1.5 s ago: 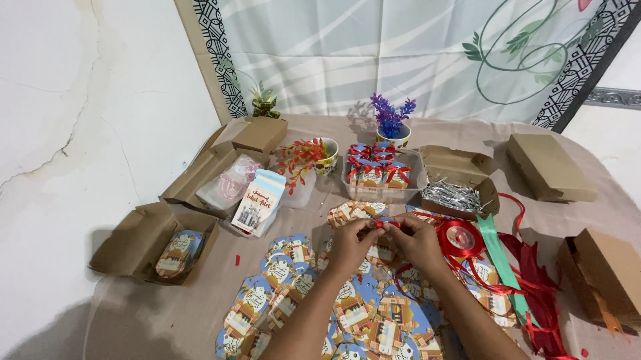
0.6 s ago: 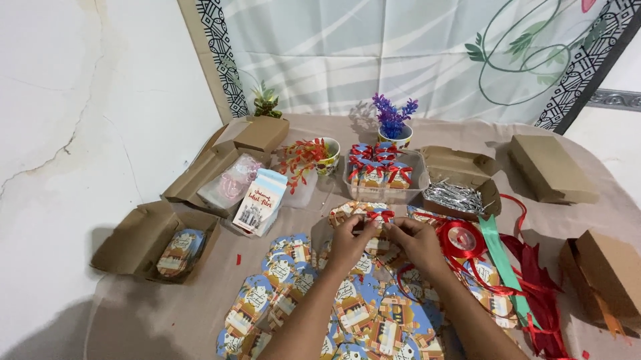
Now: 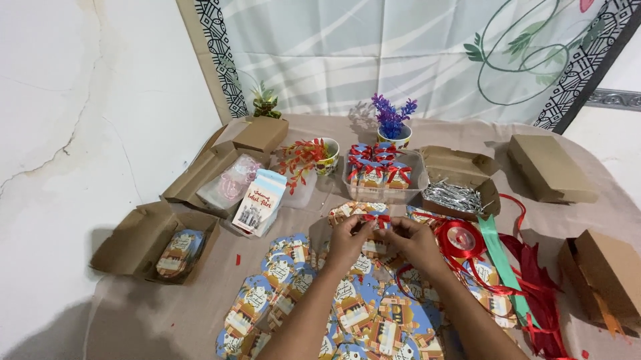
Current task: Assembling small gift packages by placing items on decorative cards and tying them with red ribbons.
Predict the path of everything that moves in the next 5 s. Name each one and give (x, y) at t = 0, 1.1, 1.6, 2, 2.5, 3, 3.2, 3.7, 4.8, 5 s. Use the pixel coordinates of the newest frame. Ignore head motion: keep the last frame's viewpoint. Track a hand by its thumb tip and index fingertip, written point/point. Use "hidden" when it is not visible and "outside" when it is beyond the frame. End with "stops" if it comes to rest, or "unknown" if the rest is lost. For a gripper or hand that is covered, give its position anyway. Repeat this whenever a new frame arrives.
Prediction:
left hand: (374, 222)/(374, 222) (382, 229)/(376, 213) (389, 233)/(382, 221) (387, 231)/(375, 246) (378, 228)/(372, 229) (383, 231)/(370, 229) (387, 236)/(378, 223) (376, 220)/(375, 219) stops

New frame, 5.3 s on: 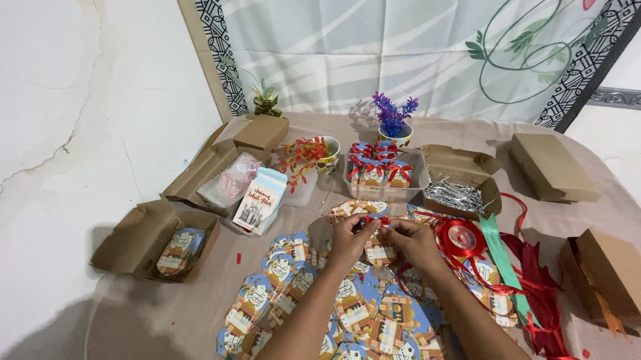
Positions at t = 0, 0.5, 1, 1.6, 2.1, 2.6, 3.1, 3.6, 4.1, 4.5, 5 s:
left hand: (380, 221)/(378, 220) (379, 221)/(380, 218) (379, 227)/(377, 217) (385, 233)/(382, 218) (386, 232)/(384, 219) (382, 229)/(382, 218) (384, 231)/(381, 219) (384, 231)/(382, 216) (385, 232)/(382, 218) (379, 219)/(379, 217) (376, 219)/(377, 216)

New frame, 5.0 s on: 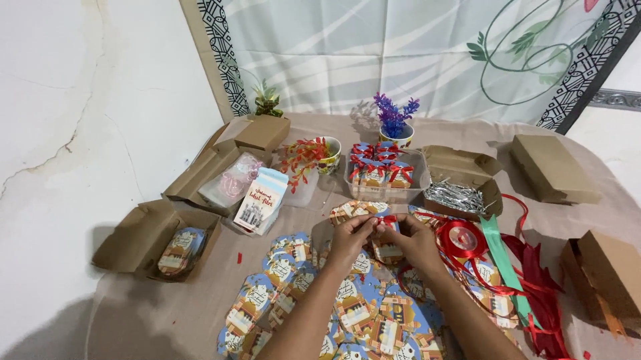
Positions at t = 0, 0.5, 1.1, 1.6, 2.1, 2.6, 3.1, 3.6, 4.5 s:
left hand: (377, 219)/(377, 216) (374, 219)/(375, 219) (389, 227)/(383, 220) (380, 227)/(371, 225) (381, 221)/(378, 222) (379, 221)/(377, 227) (375, 220)/(375, 229) (374, 219)/(373, 225) (386, 235)/(379, 220)

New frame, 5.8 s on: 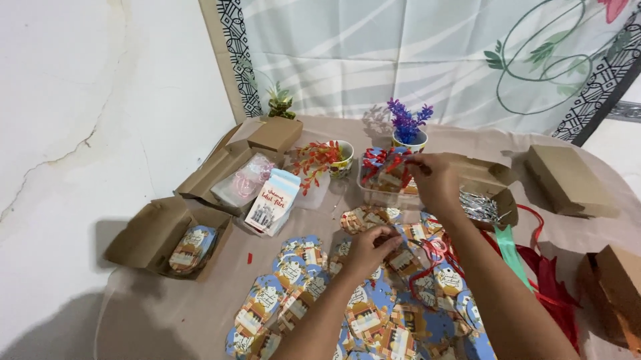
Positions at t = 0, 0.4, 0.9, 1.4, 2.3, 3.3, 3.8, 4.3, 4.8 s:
short red ribbon strip: hidden hidden hidden hidden (526, 258) (401, 242) (408, 234) (395, 204) (376, 208)
left hand: (401, 238)/(397, 237) (399, 240)/(393, 238) (399, 239)/(392, 236) (400, 239)/(400, 243) (400, 240)/(400, 244) (410, 247)/(409, 224) (381, 226)/(388, 224) (374, 222)/(373, 219) (378, 222)/(380, 221)
right hand: (407, 167)/(407, 157) (389, 181)/(390, 173) (405, 176)/(406, 166) (479, 241)/(488, 252) (533, 256)/(534, 262) (414, 250)/(415, 251) (431, 242)/(428, 250) (425, 208)/(425, 208) (383, 224)/(382, 217)

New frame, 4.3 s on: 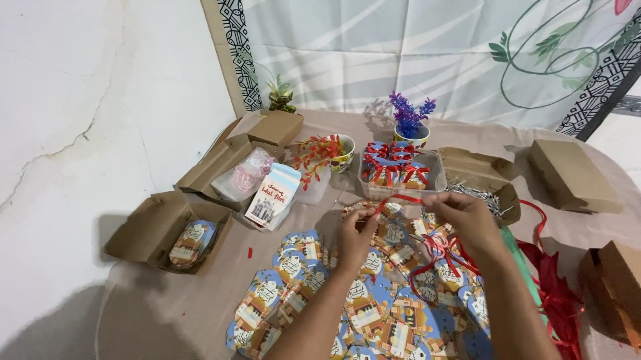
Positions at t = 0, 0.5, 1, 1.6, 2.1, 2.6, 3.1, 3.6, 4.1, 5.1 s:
short red ribbon strip: (398, 198) (378, 202) (381, 206) (386, 208) (390, 213) (393, 213) (393, 214) (392, 218) (392, 219) (384, 218)
left hand: (376, 216)/(375, 213) (381, 216)/(383, 215) (376, 212)/(380, 212) (381, 214)/(380, 214) (377, 213)/(377, 217) (383, 223)/(382, 219) (386, 222)/(385, 220) (387, 225)/(384, 221) (385, 226)/(385, 226) (381, 223)/(377, 224)
right hand: (428, 202)/(429, 202) (386, 218)/(385, 212) (394, 222)/(381, 217) (382, 223)/(387, 215) (387, 223)/(389, 225) (392, 224)/(394, 226) (389, 222)/(392, 228) (390, 230)/(391, 232) (392, 231)/(391, 230) (392, 220)/(390, 217)

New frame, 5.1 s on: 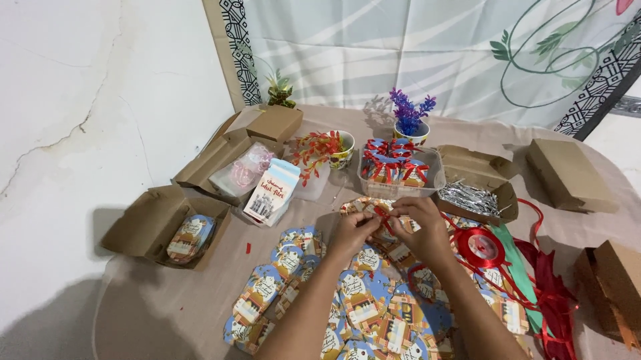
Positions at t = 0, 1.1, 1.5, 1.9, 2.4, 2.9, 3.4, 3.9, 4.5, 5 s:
right hand: (392, 217)/(390, 214) (394, 221)/(387, 218) (401, 215)/(393, 201) (383, 225)/(383, 225) (390, 224)/(391, 228) stops

